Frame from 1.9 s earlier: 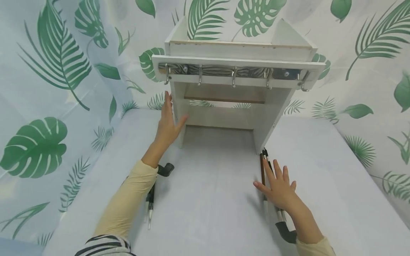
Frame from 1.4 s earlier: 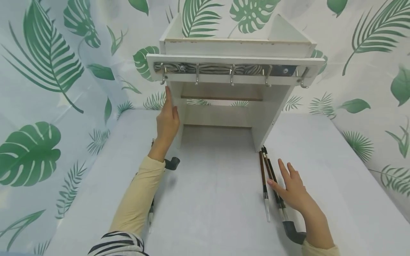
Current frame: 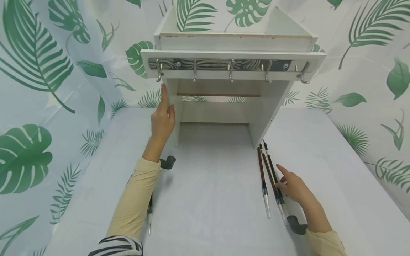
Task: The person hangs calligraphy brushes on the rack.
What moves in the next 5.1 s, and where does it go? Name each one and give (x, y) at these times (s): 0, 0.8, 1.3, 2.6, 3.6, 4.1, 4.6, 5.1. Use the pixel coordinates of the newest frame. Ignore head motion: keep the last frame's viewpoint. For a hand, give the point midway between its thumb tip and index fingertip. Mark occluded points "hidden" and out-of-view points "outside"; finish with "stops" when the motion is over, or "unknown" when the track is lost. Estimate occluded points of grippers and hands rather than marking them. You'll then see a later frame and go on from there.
reddish-brown calligraphy brush: (272, 181) (272, 181) (272, 181) (269, 180) (277, 178) (283, 164) (290, 148) (295, 140)
left hand: (175, 95) (175, 96) (176, 100) (179, 119) stops
right hand: (283, 175) (278, 181) (278, 183) (274, 186) (283, 177) (289, 167) (294, 156) (297, 156)

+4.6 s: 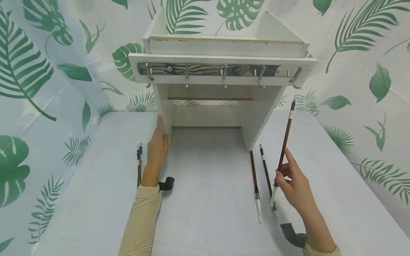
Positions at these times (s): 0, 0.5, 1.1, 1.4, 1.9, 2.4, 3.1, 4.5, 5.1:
reddish-brown calligraphy brush: (283, 153) (289, 145) (288, 146) (287, 147) (287, 147) (287, 148) (286, 147) (279, 143) (276, 131)
right hand: (287, 160) (291, 160) (290, 162) (290, 162) (290, 163) (290, 162) (291, 162) (282, 157) (277, 146)

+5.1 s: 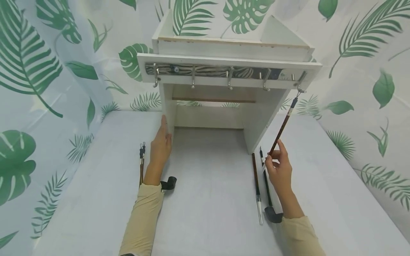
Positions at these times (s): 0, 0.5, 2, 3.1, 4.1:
reddish-brown calligraphy brush: (279, 134) (281, 132) (278, 123) stops
black calligraphy brush: (267, 183) (267, 183) (275, 181) stops
right hand: (279, 149) (281, 151) (286, 169) (280, 177) (280, 178)

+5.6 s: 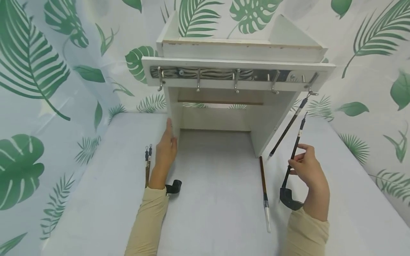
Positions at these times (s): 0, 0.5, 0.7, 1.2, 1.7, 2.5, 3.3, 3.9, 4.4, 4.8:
black calligraphy brush: (293, 156) (298, 152) (297, 151) (296, 149) (294, 148) (286, 147) (274, 148) (273, 148) (275, 146) (277, 144)
right hand: (300, 153) (305, 150) (304, 149) (302, 149) (300, 150) (292, 147) (279, 148) (279, 146) (281, 145) (283, 143)

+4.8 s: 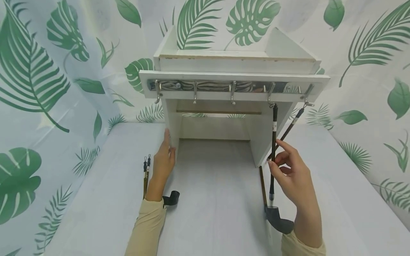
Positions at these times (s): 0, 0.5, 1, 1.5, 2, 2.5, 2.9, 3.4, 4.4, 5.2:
black calligraphy brush: (274, 154) (272, 153) (267, 154) (264, 151) (260, 144) (264, 141) (256, 136) stops
right hand: (280, 152) (279, 151) (274, 153) (271, 151) (267, 147) (268, 152) (270, 157) (275, 163) (271, 176) (275, 179)

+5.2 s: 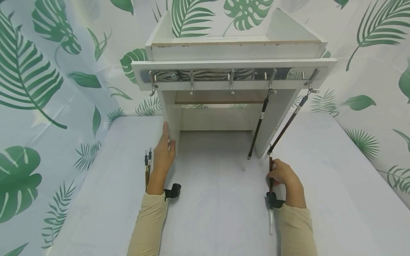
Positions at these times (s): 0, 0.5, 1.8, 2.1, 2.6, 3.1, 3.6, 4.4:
brown calligraphy brush with clear cap: (271, 190) (274, 185) (286, 157) (287, 154) (294, 142) (290, 138) (280, 138) (248, 146)
right hand: (277, 170) (279, 168) (297, 141) (298, 139) (306, 131) (300, 132) (287, 134) (256, 139)

